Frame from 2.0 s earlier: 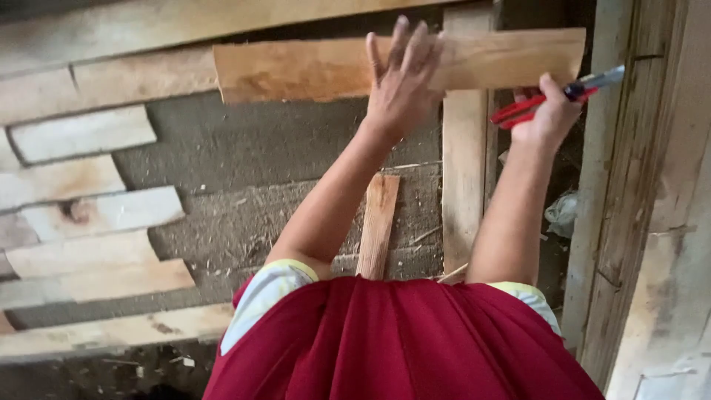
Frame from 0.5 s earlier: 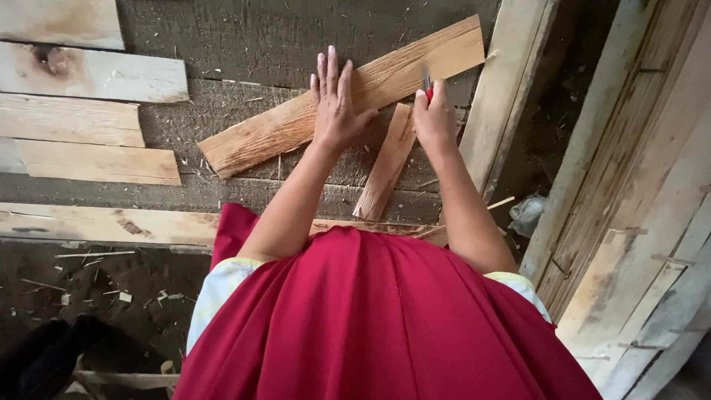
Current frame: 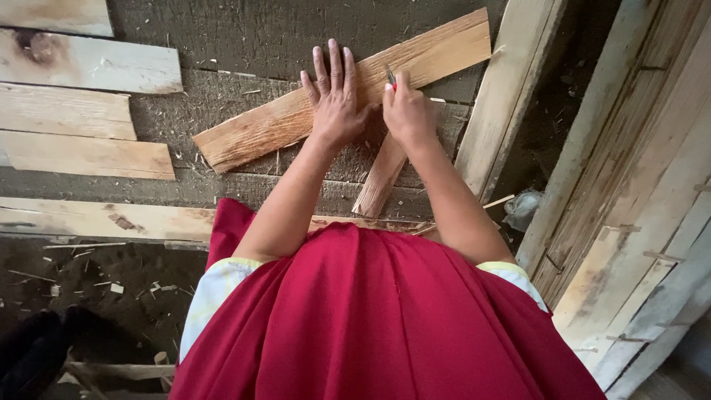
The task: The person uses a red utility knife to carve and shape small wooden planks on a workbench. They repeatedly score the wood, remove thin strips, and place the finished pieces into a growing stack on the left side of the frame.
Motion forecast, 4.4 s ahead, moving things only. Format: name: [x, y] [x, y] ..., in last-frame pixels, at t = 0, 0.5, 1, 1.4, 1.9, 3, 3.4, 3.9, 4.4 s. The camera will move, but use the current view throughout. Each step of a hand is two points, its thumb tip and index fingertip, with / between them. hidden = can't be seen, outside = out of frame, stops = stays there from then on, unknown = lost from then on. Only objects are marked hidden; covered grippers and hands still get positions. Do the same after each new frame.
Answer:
red utility knife: [393, 84] [374, 71] [382, 94] [390, 126] [377, 72] [390, 116] [401, 134] [447, 185] [447, 185]
long orange-brown wooden plank: [342, 92] [338, 95] [337, 93] [340, 94] [339, 93] [338, 94] [342, 93] [345, 90] [292, 119]
left hand: [379, 103]/[345, 49] [368, 95]/[348, 47] [369, 102]/[347, 45] [377, 103]/[349, 46] [370, 105]/[354, 48] [378, 103]/[353, 47] [380, 101]/[354, 45] [380, 104]/[366, 49] [369, 114]/[360, 55]
right hand: [390, 88]/[397, 83] [381, 79]/[388, 72] [390, 104]/[394, 96] [394, 125]/[399, 109] [381, 79]/[388, 74] [391, 118]/[397, 113] [398, 137]/[408, 101] [487, 39]/[504, 31] [476, 132]/[464, 139]

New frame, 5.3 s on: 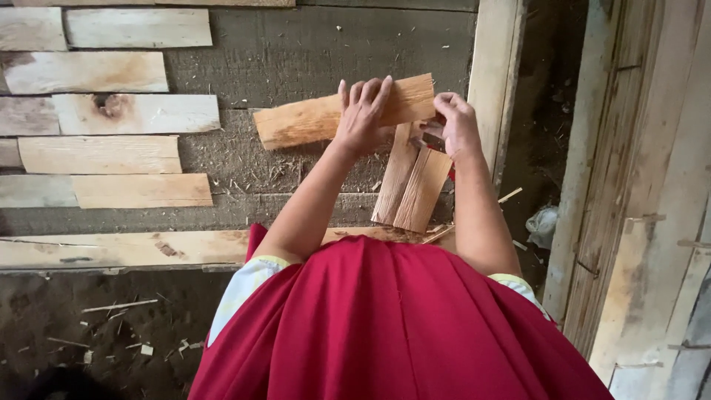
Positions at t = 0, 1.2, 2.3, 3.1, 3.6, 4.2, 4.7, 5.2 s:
red utility knife: [442, 163] [430, 165] [421, 160] [337, 45] [332, 39] [331, 38] [337, 60] [343, 84]
long orange-brown wooden plank: [344, 112] [346, 92] [352, 117] [352, 111] [348, 110] stops
left hand: [390, 128]/[389, 79] [334, 149]/[382, 113] [338, 104]/[303, 61] [369, 139]/[339, 85] stops
right hand: [433, 99]/[436, 101] [430, 168]/[435, 157] [406, 139]/[415, 132] [339, 65]/[349, 46] [335, 57]/[349, 36] [356, 68]/[352, 47] [360, 87]/[360, 57] [368, 109]/[370, 76]

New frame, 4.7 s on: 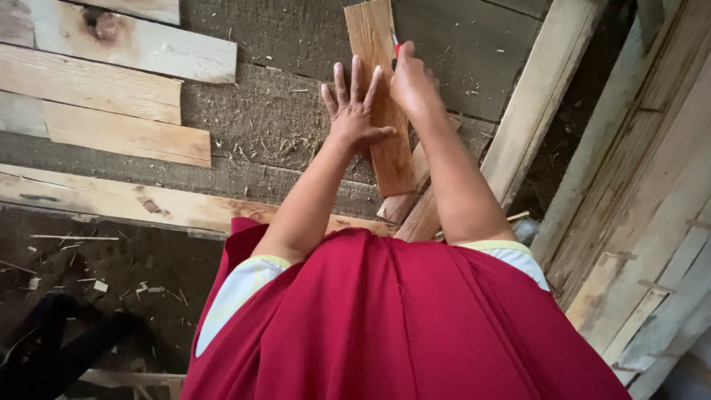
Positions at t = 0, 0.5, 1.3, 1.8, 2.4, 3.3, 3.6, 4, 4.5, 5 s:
red utility knife: [397, 51] [399, 78] [407, 124] [409, 130] [415, 166] [437, 205] [423, 178] [414, 158] [495, 102] [542, 51]
long orange-brown wooden plank: [380, 98] [381, 99] [386, 106] [387, 111] [388, 116] [392, 133] [390, 121] [375, 79] [414, 29] outside
thin wood strip: hidden hidden hidden hidden hidden [454, 145] [470, 132] stops
left hand: [397, 135]/[379, 69] [399, 136]/[378, 67] [400, 136]/[380, 69] [412, 177]/[392, 116] [408, 172]/[392, 117] [398, 165]/[405, 117] [382, 147]/[371, 126] [384, 120]/[368, 111] [431, 56]/[415, 56] outside
right hand: [404, 80]/[412, 46] [409, 108]/[419, 71] [414, 147]/[412, 130] [412, 152]/[417, 132] [418, 189]/[416, 176] [429, 212]/[439, 203] [399, 184]/[427, 175] [394, 175]/[421, 152] [489, 72]/[499, 88] [548, 24]/[551, 41]

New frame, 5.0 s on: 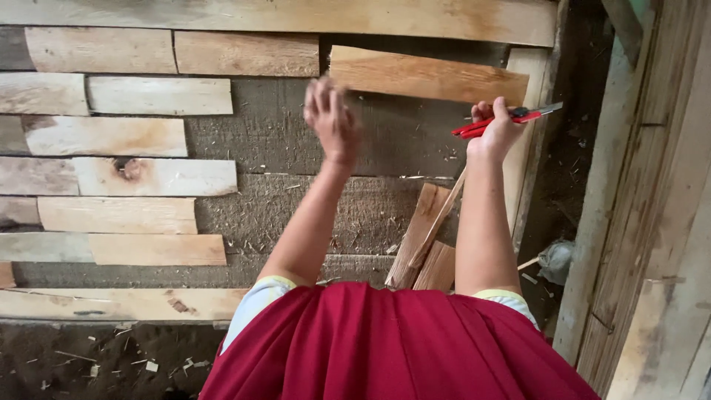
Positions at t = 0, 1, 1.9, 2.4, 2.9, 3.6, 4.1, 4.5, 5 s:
red utility knife: [502, 120] [510, 95] [508, 82] [508, 81] [508, 81] [508, 77] [487, 77] [406, 77] [405, 76]
long orange-brown wooden plank: [429, 78] [416, 59] [416, 58] [417, 56] [417, 55] [424, 55] [426, 53] [430, 55] [431, 52]
left hand: [340, 110]/[348, 90] [340, 80]/[333, 56] [335, 77]/[319, 54] [339, 76]/[328, 55] [342, 71]/[332, 53] [376, 56]/[364, 21] [372, 58]/[358, 22] [357, 52]/[362, 24] [355, 61]/[364, 26]
right hand: [501, 98]/[508, 111] [499, 85]/[507, 80] [493, 82]/[508, 76] [494, 81]/[508, 77] [496, 80]/[511, 72] [491, 77]/[510, 72] [474, 74]/[490, 64] [387, 71]/[402, 71] [387, 73]/[399, 67]

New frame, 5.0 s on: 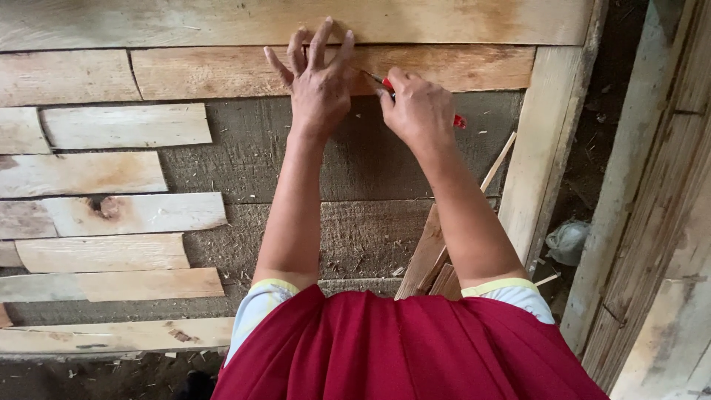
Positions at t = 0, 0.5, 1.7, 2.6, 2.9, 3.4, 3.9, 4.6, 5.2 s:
red utility knife: [404, 94] [475, 80] [536, 79] [329, 86] [325, 88] [325, 89] [348, 66] [312, 77] [308, 87]
long orange-brown wooden plank: [435, 69] [436, 68] [431, 68] [418, 65] stops
left hand: [344, 80]/[353, 39] [340, 81]/[352, 32] [347, 73]/[339, 31] [301, 83]/[277, 57] [299, 84]/[275, 58] [299, 83]/[275, 57] [302, 78]/[278, 45] [281, 77]/[265, 51] [266, 73]/[231, 45]
right hand: [383, 92]/[397, 84] [465, 77]/[482, 79] [508, 79]/[539, 75] [329, 104]/[333, 86] [328, 107]/[329, 84] [330, 108]/[328, 83] [339, 80]/[348, 44] [309, 93]/[314, 75] [305, 101]/[311, 80]

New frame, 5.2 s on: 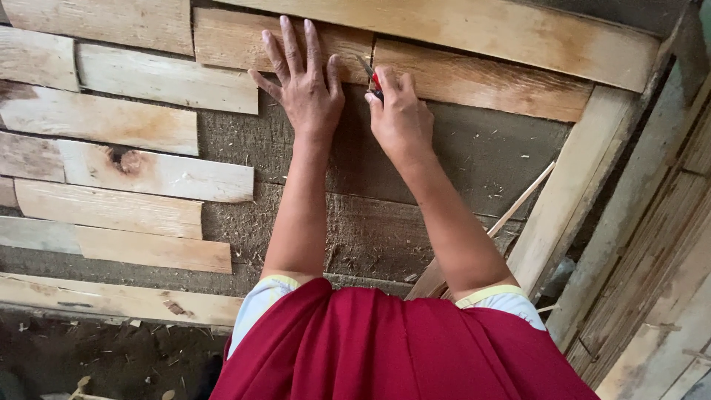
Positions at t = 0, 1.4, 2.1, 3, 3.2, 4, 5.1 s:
red utility knife: [375, 82] [384, 92] [432, 94] [593, 124] [595, 122] [599, 158] [294, 239]
left hand: [334, 59]/[307, 22] [334, 68]/[289, 38] [335, 67]/[297, 34] [404, 92]/[411, 69] [402, 92]/[411, 70] [387, 130]/[401, 105] [249, 274]/[253, 262]
right hand: [369, 95]/[380, 76] [378, 104]/[390, 95] [424, 113]/[436, 90] [569, 117]/[590, 116] [569, 115]/[591, 119] [592, 150]/[598, 151] [293, 256]/[296, 236]

